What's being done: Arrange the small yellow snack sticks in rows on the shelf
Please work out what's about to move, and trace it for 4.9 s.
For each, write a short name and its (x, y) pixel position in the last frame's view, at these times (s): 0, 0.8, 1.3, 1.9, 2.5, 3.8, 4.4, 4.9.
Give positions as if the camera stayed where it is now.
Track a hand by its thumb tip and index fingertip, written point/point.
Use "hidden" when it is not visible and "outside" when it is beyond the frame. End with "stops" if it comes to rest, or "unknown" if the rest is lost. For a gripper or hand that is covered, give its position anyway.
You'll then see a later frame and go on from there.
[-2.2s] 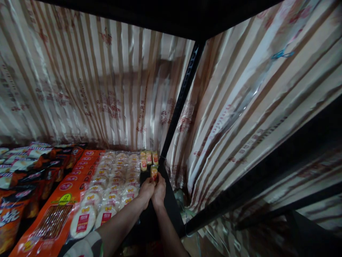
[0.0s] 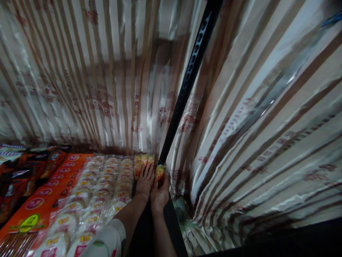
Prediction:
small yellow snack stick: (160, 173) (158, 165) (156, 163) stops
left hand: (152, 178)/(154, 169) (152, 180)/(155, 168) (152, 180)/(155, 168) (152, 179)/(155, 168) (153, 180)/(154, 168) (153, 180)/(153, 169) (152, 181)/(154, 171) (146, 198)/(150, 185)
right hand: (158, 180)/(164, 173) (158, 171)/(158, 167) (157, 170)/(156, 165) (157, 171)/(155, 165) (156, 173)/(154, 165) (157, 176)/(154, 168) (159, 177)/(155, 169) (157, 182)/(153, 175)

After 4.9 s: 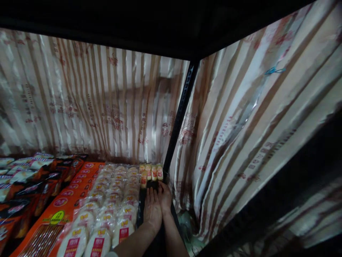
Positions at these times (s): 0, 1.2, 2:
left hand: (152, 202)/(155, 192) (146, 250)/(147, 227) outside
right hand: (161, 188)/(158, 182) (152, 222)/(148, 216) outside/(141, 251)

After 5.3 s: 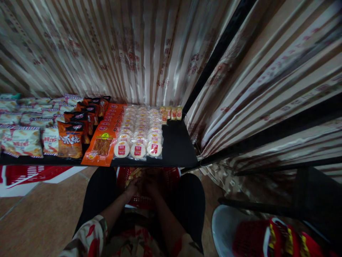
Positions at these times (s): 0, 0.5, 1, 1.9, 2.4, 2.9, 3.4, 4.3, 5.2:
small yellow snack stick: hidden (143, 179) (146, 181) (153, 180) (158, 183) (157, 180) (157, 177) (156, 178) (161, 174)
left hand: (140, 188)/(143, 180) (139, 186)/(144, 177) (141, 185)/(149, 179) (148, 183)/(154, 183) (159, 194)/(160, 184) (155, 186)/(157, 182) (153, 181)/(153, 179) (152, 173)/(150, 177) (158, 164)/(158, 169)
right hand: (143, 181)/(141, 179) (146, 178)/(147, 176) (153, 179)/(155, 172) (160, 178)/(160, 171) (165, 176)/(165, 174) (164, 173)/(163, 172) (165, 173)/(163, 172) (166, 176)/(166, 168) (162, 181)/(162, 171)

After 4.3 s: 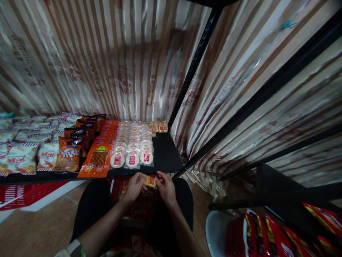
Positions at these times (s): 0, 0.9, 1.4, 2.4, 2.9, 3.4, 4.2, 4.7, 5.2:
small yellow snack stick: (150, 181) (154, 177) (159, 172) (166, 150) (167, 143) (166, 136) (163, 129) stops
left hand: (146, 175)/(145, 180) (151, 168)/(151, 173) (157, 164)/(157, 169) (162, 154)/(163, 151) (163, 148)/(167, 146) (163, 142)/(165, 143) (157, 135)/(158, 133) (158, 134)/(158, 134) (158, 135)/(160, 135)
right hand: (158, 178)/(157, 173) (154, 182)/(154, 174) (158, 177)/(159, 170) (165, 158)/(167, 153) (166, 150)/(167, 145) (165, 143)/(166, 139) (162, 136)/(165, 132) (160, 134)/(164, 131) (161, 134)/(161, 131)

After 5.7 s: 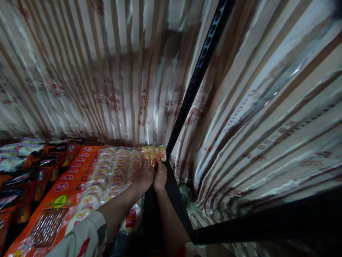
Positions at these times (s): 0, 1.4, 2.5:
left hand: (150, 168)/(151, 169) (151, 170)/(152, 167) (154, 232)/(159, 218)
right hand: (154, 167)/(156, 160) (155, 167)/(155, 160) (159, 219)/(154, 207)

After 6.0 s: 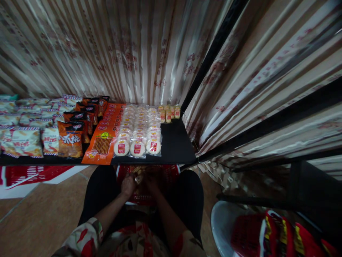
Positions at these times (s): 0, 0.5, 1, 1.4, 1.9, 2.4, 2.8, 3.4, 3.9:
small yellow snack stick: (138, 178) (142, 180) (147, 180) (152, 177) (157, 176) (159, 177) (159, 178) (158, 176) (157, 176)
left hand: (136, 179)/(135, 178) (138, 181)/(139, 180) (139, 179)/(144, 179) (145, 180)/(149, 181) (154, 191)/(154, 179) (153, 185)/(157, 178) (156, 183)/(158, 178) (153, 178)/(156, 176) (150, 174)/(151, 170)
right hand: (144, 176)/(142, 176) (148, 173)/(147, 175) (154, 174)/(151, 176) (159, 173)/(156, 175) (163, 170)/(162, 173) (166, 169)/(164, 170) (165, 164)/(163, 173) (163, 168)/(161, 171) (164, 170)/(164, 176)

